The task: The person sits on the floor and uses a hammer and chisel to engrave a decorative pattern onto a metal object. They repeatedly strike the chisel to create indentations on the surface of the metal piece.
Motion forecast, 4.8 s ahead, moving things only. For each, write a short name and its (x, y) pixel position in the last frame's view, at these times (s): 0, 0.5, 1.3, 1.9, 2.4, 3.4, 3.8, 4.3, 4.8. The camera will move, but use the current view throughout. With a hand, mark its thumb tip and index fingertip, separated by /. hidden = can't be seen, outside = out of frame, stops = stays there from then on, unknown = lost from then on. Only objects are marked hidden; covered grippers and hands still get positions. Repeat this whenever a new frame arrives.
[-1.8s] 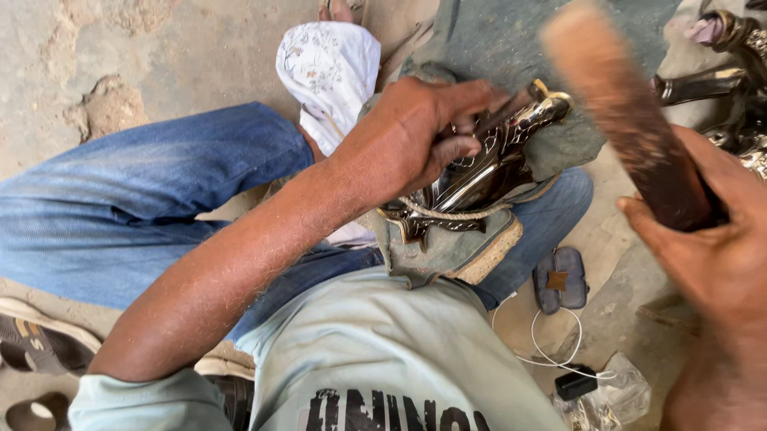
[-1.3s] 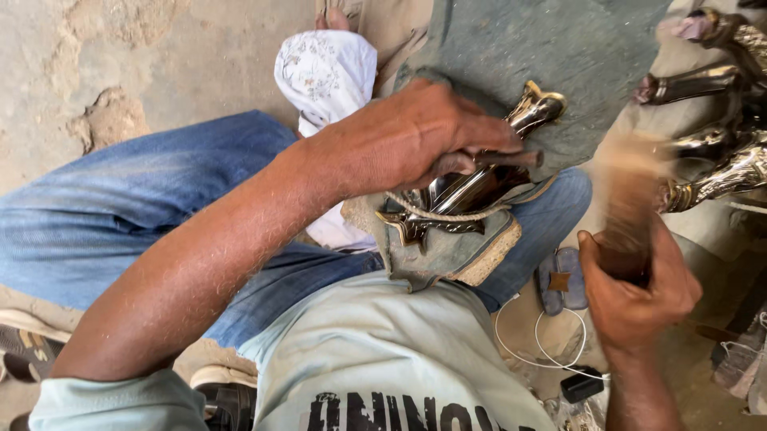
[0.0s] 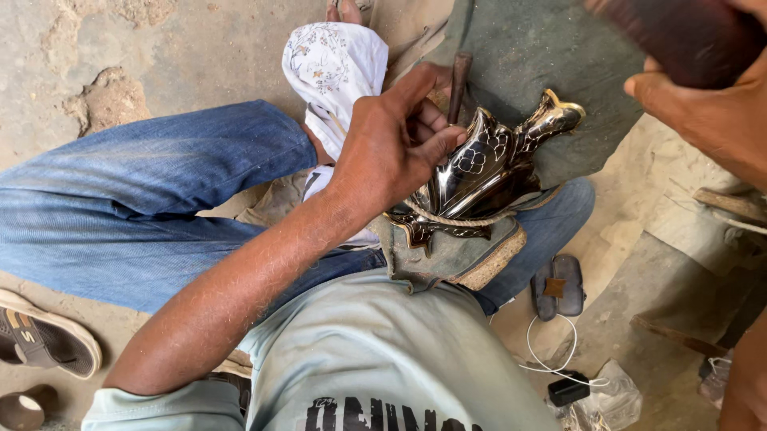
small metal chisel: (457, 93) (435, 101) (411, 111) (420, 137) (416, 132) (469, 116) (499, 141) (521, 185) (533, 174)
dark wooden stick mallet: (671, 26) (635, 18) (636, 7) (641, 118) (527, 43) (597, 79) (725, 158) (661, 222) (669, 281)
left hand: (462, 135)/(456, 88) (454, 133)/(431, 101) (446, 139)/(416, 130) (438, 161)/(426, 148) (443, 153)/(411, 141) (462, 167)/(460, 107) (476, 176)/(499, 118) (492, 196)/(542, 166) (506, 193)/(565, 161)
right hand: (644, 79)/(661, 50) (631, 81)/(627, 23) (649, 93)/(676, 55) (586, 188)/(605, 149) (640, 98)/(592, 4) (631, 117)/(651, 99) (636, 221)/(662, 231) (609, 260)/(632, 260) (580, 280)/(621, 274)

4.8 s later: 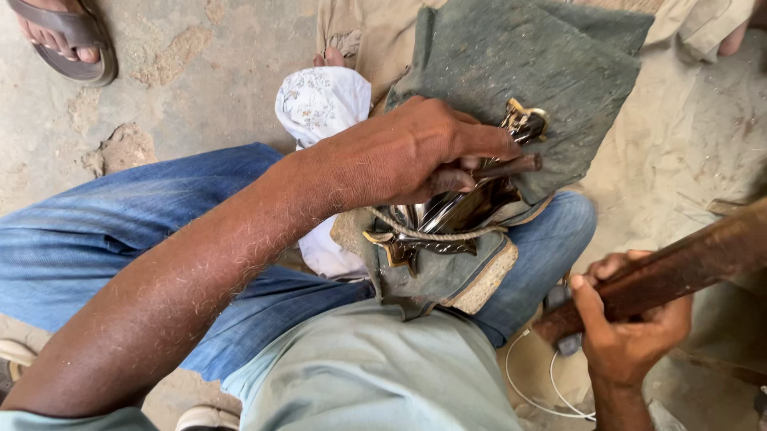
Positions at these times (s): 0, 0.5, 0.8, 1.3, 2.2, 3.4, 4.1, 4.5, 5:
small metal chisel: (501, 169) (506, 187) (496, 164) (477, 132) (401, 142) (478, 143) (526, 178) (516, 161) (511, 173)
dark wooden stick mallet: (671, 273) (577, 244) (594, 212) (730, 209) outside (623, 124) (624, 246) (660, 214) (633, 165)
left hand: (478, 191)/(531, 153) (483, 203)/(541, 174) (479, 181)/(524, 142) (466, 165)/(487, 111) (433, 160)/(400, 152) (467, 172)/(488, 119) (487, 189)/(547, 166) (499, 183)/(551, 132) (489, 184)/(527, 158)
right hand: (578, 280)/(619, 270) (554, 289)/(575, 281) (571, 277)/(590, 259) (648, 201)/(686, 179) (643, 73)/outside (631, 187)/(653, 132) (580, 266)/(616, 247) (586, 251)/(618, 234) (583, 223)/(619, 190)

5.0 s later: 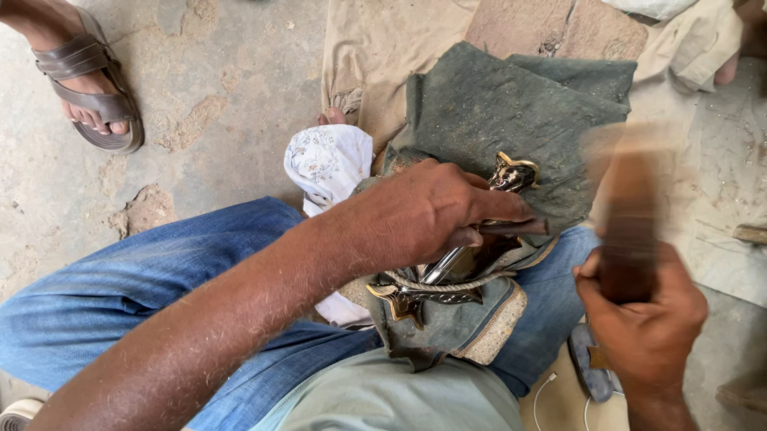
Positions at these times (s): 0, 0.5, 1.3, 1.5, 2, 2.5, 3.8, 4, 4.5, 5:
small metal chisel: (509, 227) (475, 196) (431, 191) (443, 188) (475, 184) (454, 132) (514, 202) (504, 193) (483, 179) (442, 178)
dark wooden stick mallet: (630, 215) (658, 157) (556, 134) (597, 108) (625, 175) (691, 282) (602, 248) (684, 239) (720, 139) (725, 248)
left hand: (489, 239)/(524, 214) (458, 223)/(477, 175) (452, 211)/(425, 184) (458, 217)/(436, 183) (472, 222)/(469, 170) (464, 179)/(455, 130) (481, 197)/(540, 172) (481, 218)/(513, 166) (468, 214)/(480, 161) (463, 200)/(436, 166)
right hand: (589, 272)/(619, 240) (630, 245)/(649, 207) (653, 171)/(636, 111) (668, 205)/(641, 148) (691, 251)/(668, 199) (631, 273)/(679, 261) (569, 301)/(588, 285) (599, 278)/(613, 255) (622, 229)/(643, 209) (659, 177)/(687, 179)

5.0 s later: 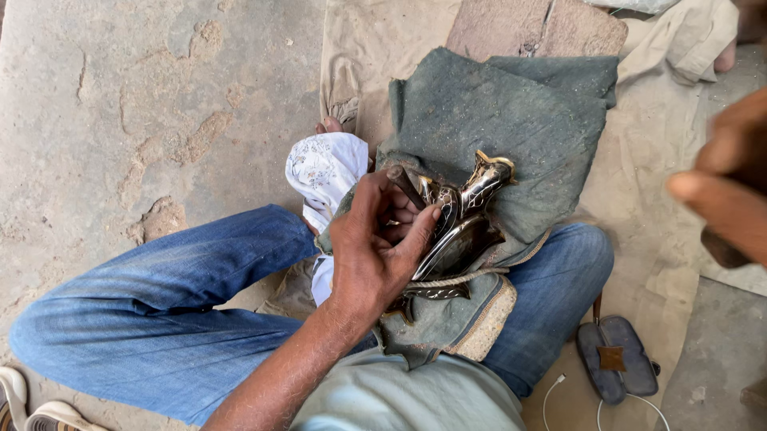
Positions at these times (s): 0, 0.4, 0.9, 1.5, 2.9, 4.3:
small metal chisel: (411, 193) (413, 193) (417, 183) (415, 187) (508, 249) (457, 191)
dark wooden stick mallet: (727, 248) (551, 116) (702, 66) (523, 146) (598, 328) (751, 176)
left hand: (434, 213)/(404, 181) (436, 211)/(405, 177) (435, 207)/(410, 165) (433, 210)/(407, 176) (489, 258)/(554, 243) (446, 223)/(459, 171)
right hand: (652, 175)/(683, 175) (646, 188)/(614, 122) (675, 171)/(679, 131) (646, 174)/(595, 94) (540, 358)/(575, 342) (680, 269)/(705, 258)

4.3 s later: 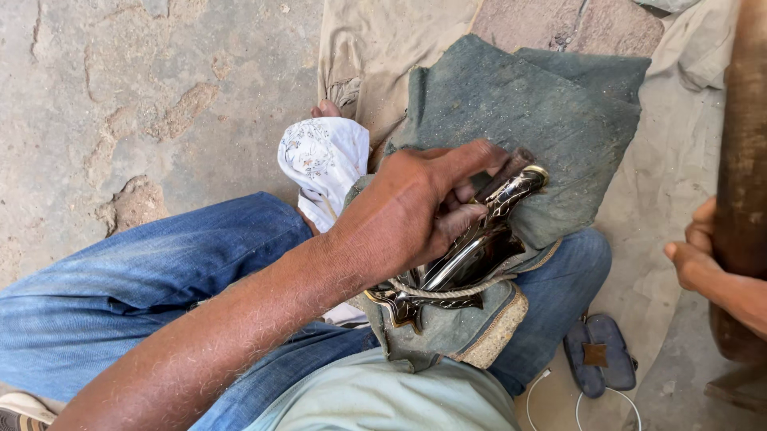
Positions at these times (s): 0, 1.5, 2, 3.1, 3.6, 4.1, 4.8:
small metal chisel: (497, 181) (537, 215) (527, 226) (475, 157) (443, 158) (485, 169) (517, 227)
dark wooden stick mallet: (745, 180) (685, 359) (629, 287) (638, 126) (614, 117) (759, 181) (678, 297)
left hand: (480, 213)/(503, 159) (503, 229)/(567, 191) (499, 244)/(564, 215) (468, 198)/(473, 136) (455, 191)/(436, 149) (473, 205)/(497, 146) (502, 233)/(553, 211)
right hand: (670, 263)/(694, 254) (596, 360)/(665, 335) (602, 339)/(636, 299) (692, 210)/(677, 141) (662, 142)/(662, 81) (666, 228)/(701, 193) (589, 318)/(618, 315)

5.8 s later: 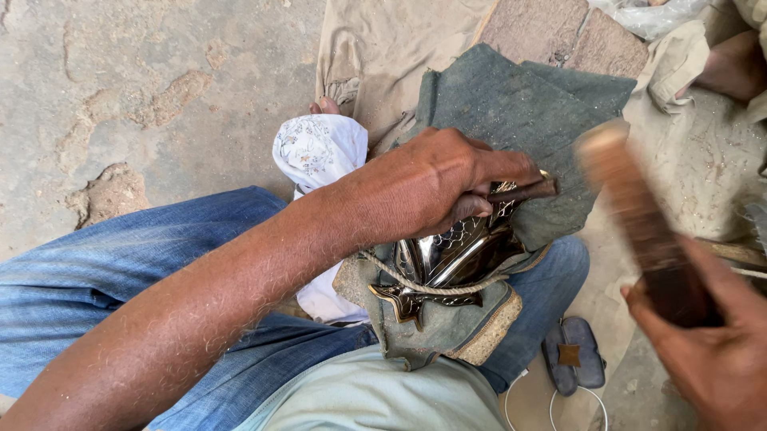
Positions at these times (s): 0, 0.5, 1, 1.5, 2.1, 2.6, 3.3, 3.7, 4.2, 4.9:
small metal chisel: (518, 194) (479, 168) (455, 163) (496, 169) (520, 212) (531, 253) (436, 171) (461, 152) (454, 151) (462, 172)
dark wooden stick mallet: (647, 227) (630, 125) (669, 55) (729, 296) (653, 251) (738, 360) (654, 396) (765, 252) (700, 27) (695, 81)
left hand: (494, 211)/(543, 166) (473, 204)/(482, 146) (467, 199)/(450, 146) (485, 203)/(510, 141) (500, 234)/(542, 191) (519, 253)/(557, 252) (442, 207)/(438, 172) (467, 189)/(458, 154) (465, 188)/(456, 130) (456, 213)/(465, 154)
right hand: (636, 300)/(663, 251) (651, 207)/(671, 177) (654, 164)/(675, 128) (672, 238)/(696, 205) (610, 320)/(637, 291) (615, 326)/(640, 337) (551, 333)/(574, 330) (698, 257)/(735, 224) (706, 159)/(709, 127) (679, 202)/(691, 177)

